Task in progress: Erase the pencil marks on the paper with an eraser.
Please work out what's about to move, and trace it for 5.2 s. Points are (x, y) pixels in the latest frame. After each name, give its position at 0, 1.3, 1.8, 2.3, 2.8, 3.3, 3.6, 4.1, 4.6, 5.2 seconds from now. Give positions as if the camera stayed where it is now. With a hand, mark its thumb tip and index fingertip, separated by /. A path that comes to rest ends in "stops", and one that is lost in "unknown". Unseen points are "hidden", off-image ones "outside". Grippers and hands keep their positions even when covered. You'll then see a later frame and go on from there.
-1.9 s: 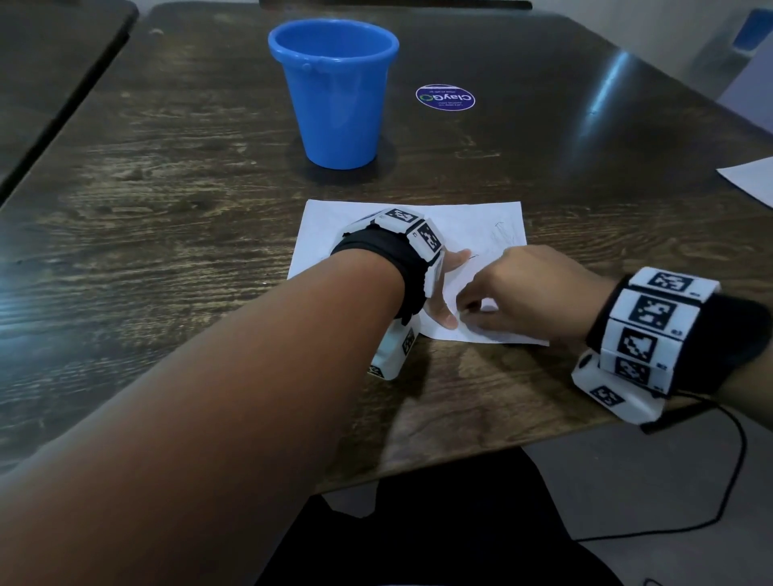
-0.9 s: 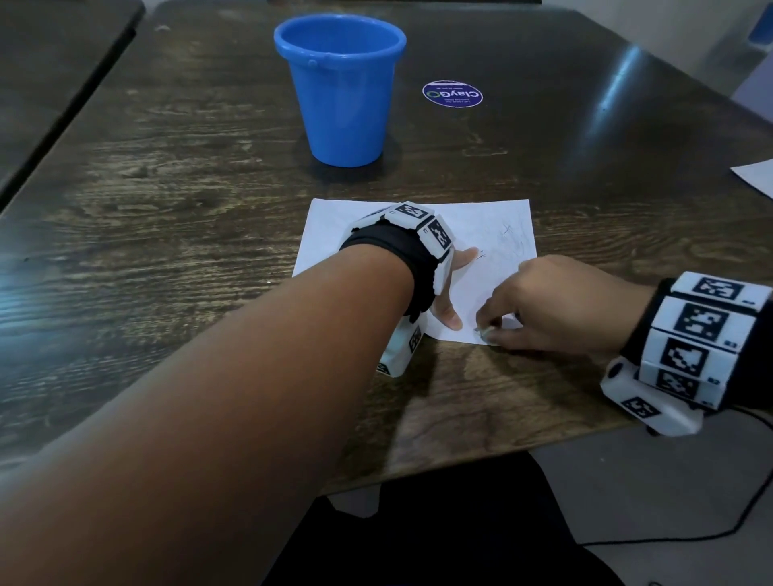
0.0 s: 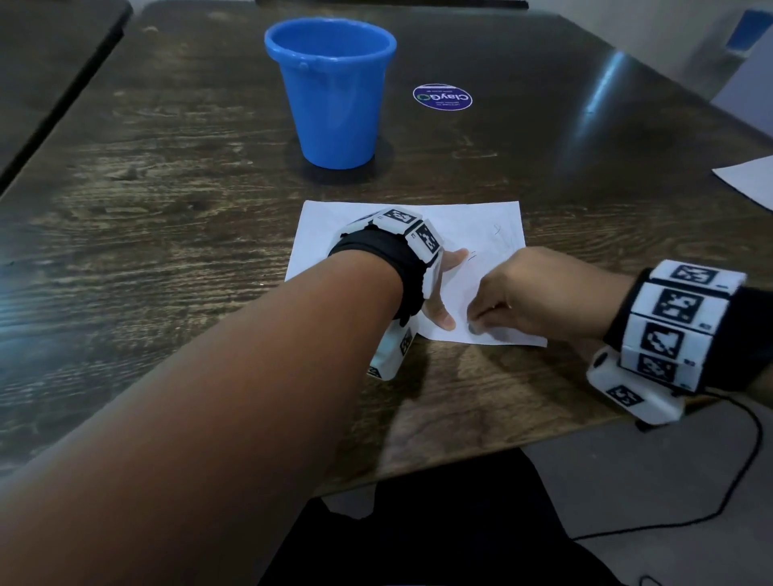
small white eraser: (472, 327) (509, 291) (516, 301) (502, 306) (500, 319) (493, 327) (490, 318) (519, 319) (548, 333) (515, 318)
right hand: (473, 325)/(465, 326) (505, 297)/(517, 296) (511, 306)/(521, 304) (501, 310)/(511, 309) (502, 321)/(512, 319) (491, 329)/(499, 325) (490, 313)/(496, 307) (526, 314)/(535, 318) (548, 336)/(551, 335) (518, 316)/(516, 314)

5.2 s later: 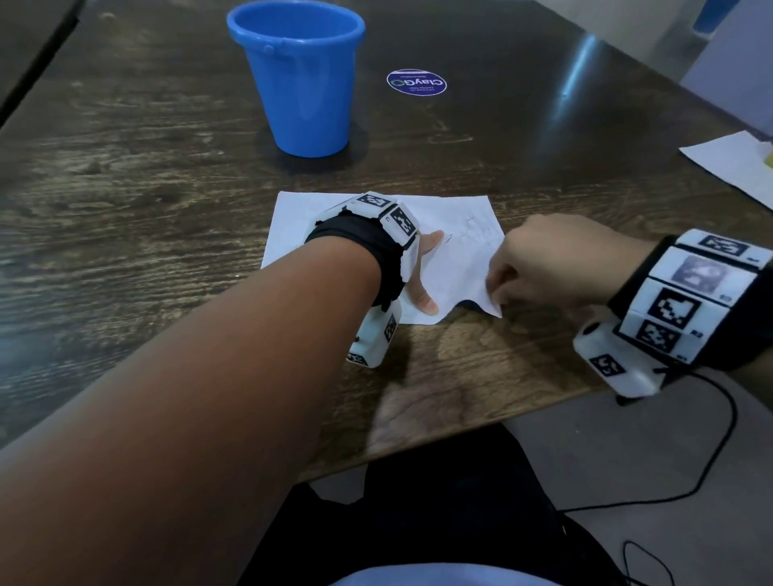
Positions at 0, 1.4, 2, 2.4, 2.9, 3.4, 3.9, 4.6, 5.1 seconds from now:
small white eraser: (493, 298) (511, 281) (500, 287) (465, 290) (457, 274) (458, 271) (455, 283) (460, 246) (470, 278)
right hand: (495, 295)/(494, 294) (515, 281)/(522, 285) (503, 286)/(499, 291) (466, 288)/(458, 283) (458, 277)/(448, 273) (461, 269)/(449, 264) (459, 282)/(447, 278) (465, 243)/(458, 242) (471, 277)/(467, 277)

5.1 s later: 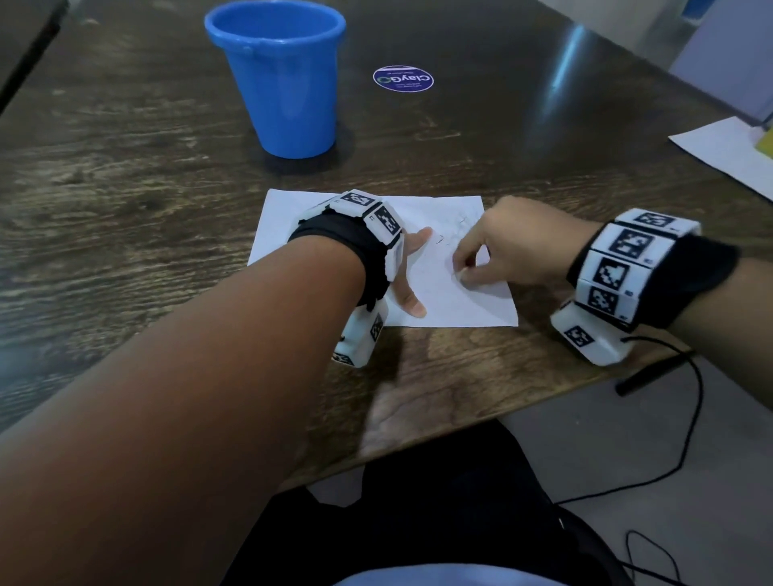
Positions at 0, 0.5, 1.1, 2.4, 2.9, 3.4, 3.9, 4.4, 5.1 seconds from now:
small white eraser: (459, 275) (463, 278) (470, 255) (464, 278) (478, 286) (467, 274) (494, 300) (487, 299) (471, 208)
left hand: (415, 315)/(427, 224) (414, 316)/(426, 224) (414, 316)/(424, 225) (415, 317)/(426, 225) (414, 316)/(426, 225) (415, 334)/(420, 227) (417, 321)/(418, 214) (417, 321)/(417, 214) unknown
right hand: (459, 274)/(456, 274) (463, 279)/(457, 278) (475, 259)/(473, 261) (466, 280)/(466, 281) (481, 291)/(480, 288) (466, 276)/(468, 277) (493, 301)/(494, 297) (490, 303)/(485, 301) (473, 204)/(471, 208)

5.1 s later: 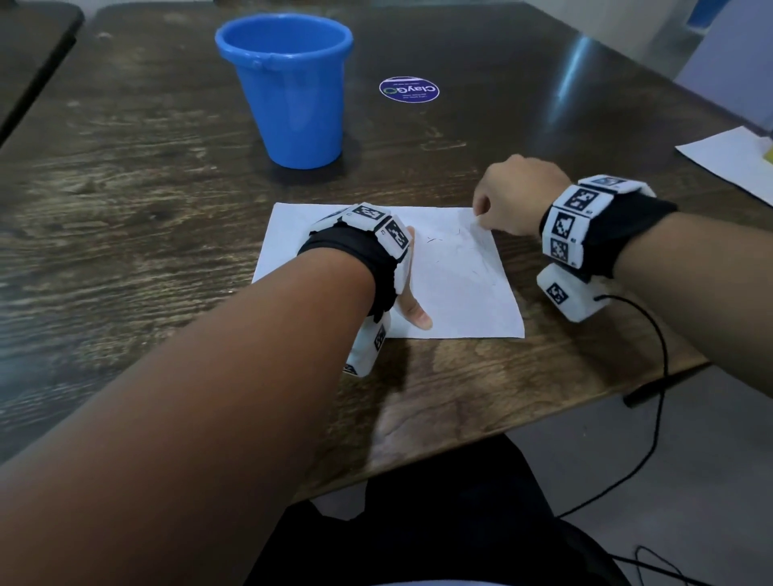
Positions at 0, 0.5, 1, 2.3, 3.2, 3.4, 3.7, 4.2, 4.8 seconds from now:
small white eraser: (477, 219) (468, 219) (435, 232) (430, 267) (439, 238) (423, 269) (432, 243) (430, 254) (446, 256)
right hand: (479, 215)/(477, 219) (468, 217)/(468, 219) (437, 232)/(438, 234) (432, 267)/(433, 269) (441, 242)/(444, 242) (430, 268)/(437, 269) (435, 246)/(440, 246) (433, 256)/(437, 258) (447, 258)/(446, 260)

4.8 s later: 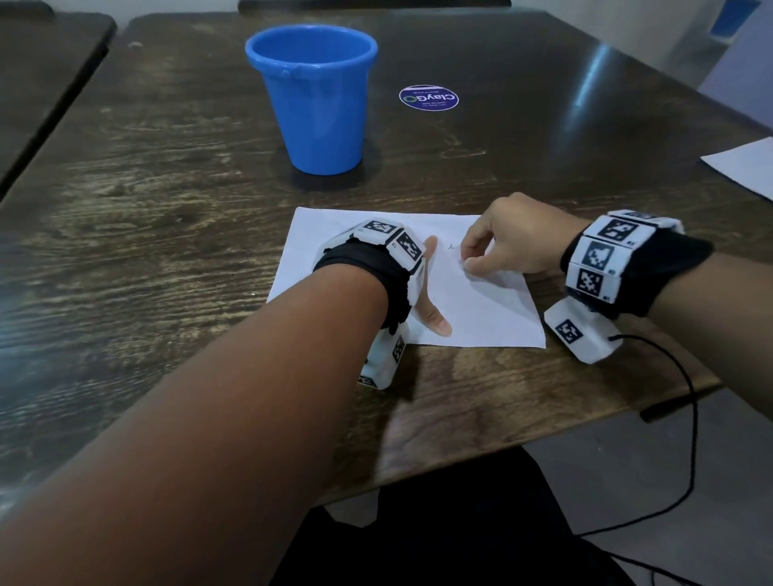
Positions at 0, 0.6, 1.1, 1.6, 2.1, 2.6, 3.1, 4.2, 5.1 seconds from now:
small white eraser: (465, 263) (474, 249) (518, 261) (486, 300) (469, 253) (465, 233) (465, 251) (436, 216) hidden
left hand: (453, 342)/(435, 232) (449, 340)/(434, 230) (448, 340)/(431, 235) (450, 340)/(436, 228) (459, 343)/(427, 233) (450, 335)/(418, 251) (448, 340)/(418, 255) unknown
right hand: (466, 265)/(466, 267) (477, 250)/(478, 252) (516, 264)/(515, 265) (488, 304)/(490, 304) (475, 253)/(472, 255) (469, 232)/(468, 235) (469, 250)/(470, 253) (446, 221)/(438, 226) (525, 191)/(529, 217)

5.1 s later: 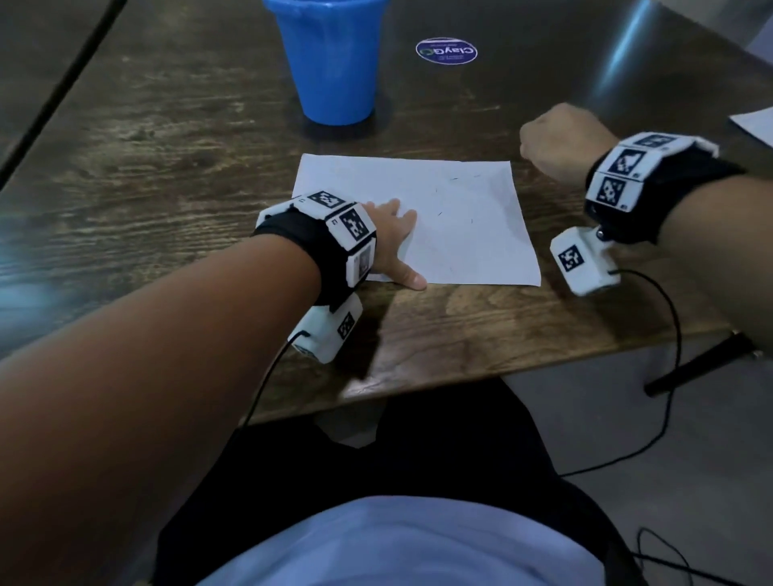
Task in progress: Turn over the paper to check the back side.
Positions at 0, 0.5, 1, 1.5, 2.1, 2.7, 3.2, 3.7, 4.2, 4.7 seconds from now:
white paper sheet with pencil marks: (409, 219) (409, 220) (416, 215) (410, 187) (386, 123) (397, 132) (408, 159) (405, 164) (417, 167) (404, 172)
left hand: (419, 284)/(409, 209) (420, 284)/(409, 210) (423, 283)/(401, 222) (405, 194)/(412, 120) (344, 192)/(342, 129) (329, 259)/(324, 260) (344, 263)/(377, 211) (388, 236)/(422, 175) (334, 280)/(329, 263) (330, 282)/(324, 281)
right hand: (532, 138)/(534, 165) (486, 178)/(510, 187) (500, 145)/(518, 166) (473, 65)/(494, 98) outside/(490, 34) outside/(518, 41) (474, 34)/(511, 68) (484, 41)/(517, 79) (491, 53)/(523, 87) (490, 53)/(522, 89)

